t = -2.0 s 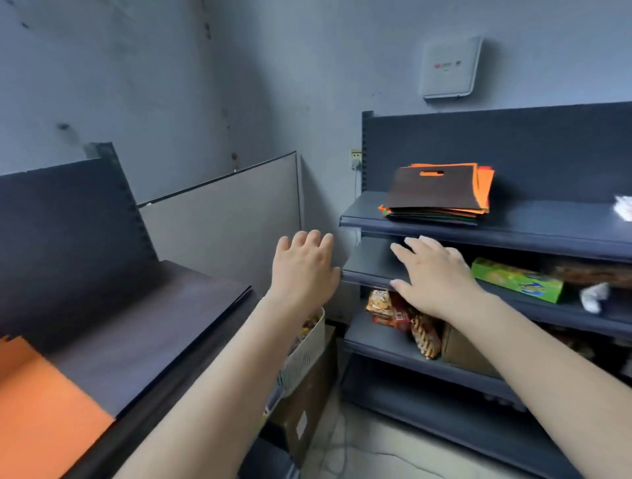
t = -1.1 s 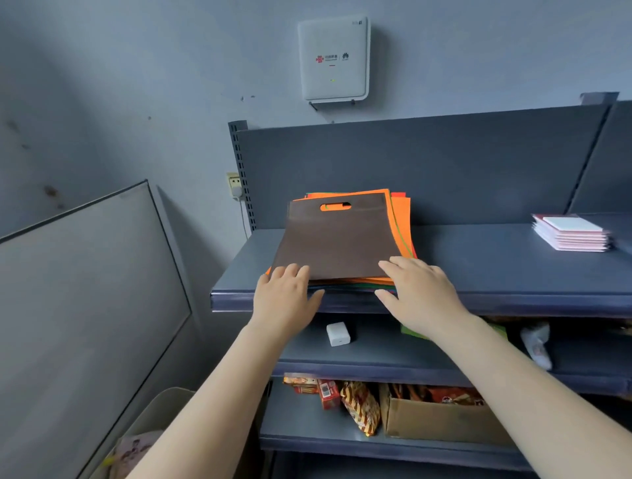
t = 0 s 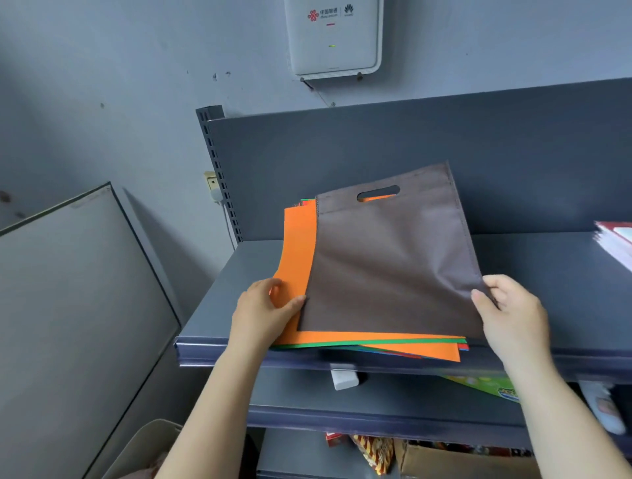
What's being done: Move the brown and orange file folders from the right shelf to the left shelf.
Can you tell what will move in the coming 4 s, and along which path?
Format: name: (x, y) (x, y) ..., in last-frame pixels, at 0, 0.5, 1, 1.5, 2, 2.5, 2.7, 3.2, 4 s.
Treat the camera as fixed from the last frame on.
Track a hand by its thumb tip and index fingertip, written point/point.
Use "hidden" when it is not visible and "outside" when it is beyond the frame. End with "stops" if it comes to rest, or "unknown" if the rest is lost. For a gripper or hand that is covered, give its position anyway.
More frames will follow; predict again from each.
brown folder bag with cut-out handle: (387, 259) (394, 267) (353, 288) outside hidden hidden hidden hidden hidden
orange folder bag with cut-out handle: (298, 267) (286, 274) (185, 344) hidden hidden hidden hidden hidden hidden
left hand: (299, 295)/(282, 280) (263, 287)/(252, 279) (160, 406)/(151, 421) unknown
right hand: (474, 293)/(472, 285) (485, 312)/(481, 293) (476, 351)/(461, 319) outside unknown

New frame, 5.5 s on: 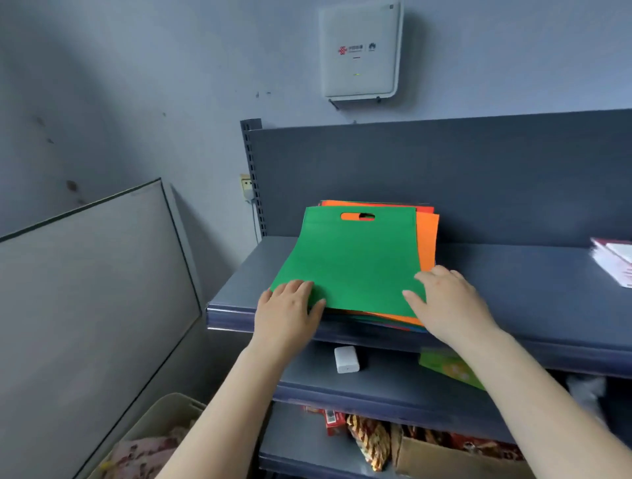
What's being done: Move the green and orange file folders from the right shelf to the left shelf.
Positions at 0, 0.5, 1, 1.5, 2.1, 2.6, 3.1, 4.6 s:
green folder bag with cut-out handle: (355, 257) (375, 248) (399, 245) (407, 246) (277, 381) hidden hidden hidden
orange folder bag with cut-out handle: (427, 242) (427, 242) (320, 254) (305, 254) outside hidden hidden hidden
left hand: (322, 296)/(312, 279) (357, 285)/(356, 270) (319, 271)/(299, 265) (275, 263)/(278, 264) outside unknown
right hand: (403, 285)/(415, 276) (442, 287)/(452, 281) (489, 286)/(479, 279) (495, 297)/(479, 276) (407, 417)/(394, 394) outside unknown

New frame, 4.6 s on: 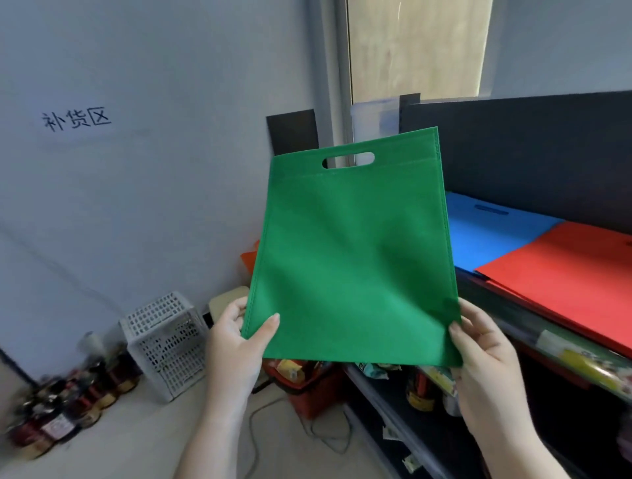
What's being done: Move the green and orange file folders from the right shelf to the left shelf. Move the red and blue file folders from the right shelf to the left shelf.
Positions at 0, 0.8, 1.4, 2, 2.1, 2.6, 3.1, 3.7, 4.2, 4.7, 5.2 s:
green folder bag with cut-out handle: (354, 255) (344, 175) (365, 167) (367, 199) stops
left hand: (274, 316)/(266, 301) (296, 216)/(290, 207) (327, 186)/(322, 179) (337, 203)/(335, 194) (343, 200)/(343, 191) (435, 194)/(449, 174) outside unknown
right hand: (447, 322)/(435, 298) (393, 219)/(387, 204) (394, 205)/(395, 191) (392, 225)/(405, 215) (394, 220)/(408, 211) (460, 213)/(494, 190) outside unknown

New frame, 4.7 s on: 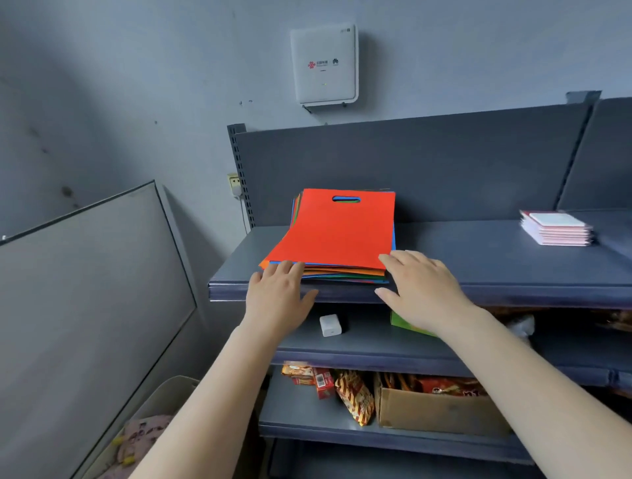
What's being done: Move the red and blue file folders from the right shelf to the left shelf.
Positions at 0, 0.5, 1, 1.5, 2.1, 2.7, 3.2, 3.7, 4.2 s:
red folder bag with cut-out handle: (338, 229) (338, 229) (368, 220) (363, 208) (337, 219) (214, 326) outside hidden hidden
blue folder bag with cut-out handle: hidden (342, 280) (342, 280) (301, 260) (243, 238) (4, 414) hidden hidden hidden
left hand: (314, 284)/(301, 261) (308, 254)/(301, 250) (317, 244)/(312, 240) (285, 245)/(272, 239) (235, 263)/(232, 267) outside unknown
right hand: (373, 283)/(379, 247) (379, 248)/(390, 246) (414, 241)/(412, 240) (416, 231)/(401, 218) (403, 243)/(392, 230) (312, 337)/(297, 327) outside unknown

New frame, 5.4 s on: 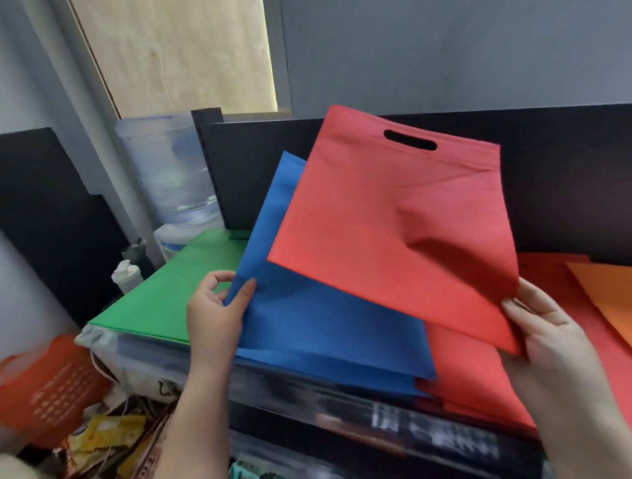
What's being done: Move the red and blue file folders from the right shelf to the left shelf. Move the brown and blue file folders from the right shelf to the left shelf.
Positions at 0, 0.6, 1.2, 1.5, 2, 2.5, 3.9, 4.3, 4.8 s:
red folder bag with cut-out handle: (400, 225) (434, 261) (489, 308) (488, 324) (480, 294) stops
blue folder bag with cut-out handle: (311, 301) (313, 287) stops
left hand: (255, 279)/(241, 280) (282, 256)/(308, 276) (401, 301)/(388, 314) (418, 320)/(401, 328) (576, 344)/(536, 308) outside unknown
right hand: (494, 297)/(488, 273) (526, 351)/(520, 324) outside outside outside unknown

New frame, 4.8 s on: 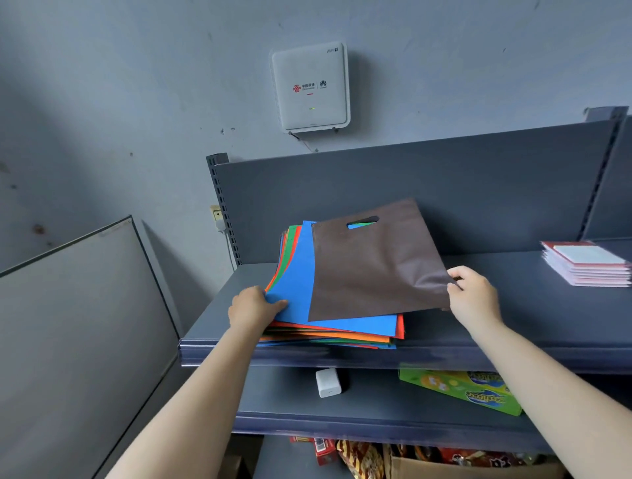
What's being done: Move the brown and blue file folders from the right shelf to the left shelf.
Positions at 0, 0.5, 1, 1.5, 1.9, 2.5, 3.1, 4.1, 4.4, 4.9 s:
brown folder bag with cut-out handle: (377, 267) (355, 257) (187, 258) outside hidden hidden hidden hidden hidden hidden
blue folder bag with cut-out handle: (298, 281) (270, 276) outside hidden hidden hidden hidden hidden hidden hidden
left hand: (283, 299)/(266, 306) (236, 289)/(244, 285) outside unknown
right hand: (456, 282)/(446, 273) (435, 285)/(424, 270) (292, 291)/(283, 277) outside unknown

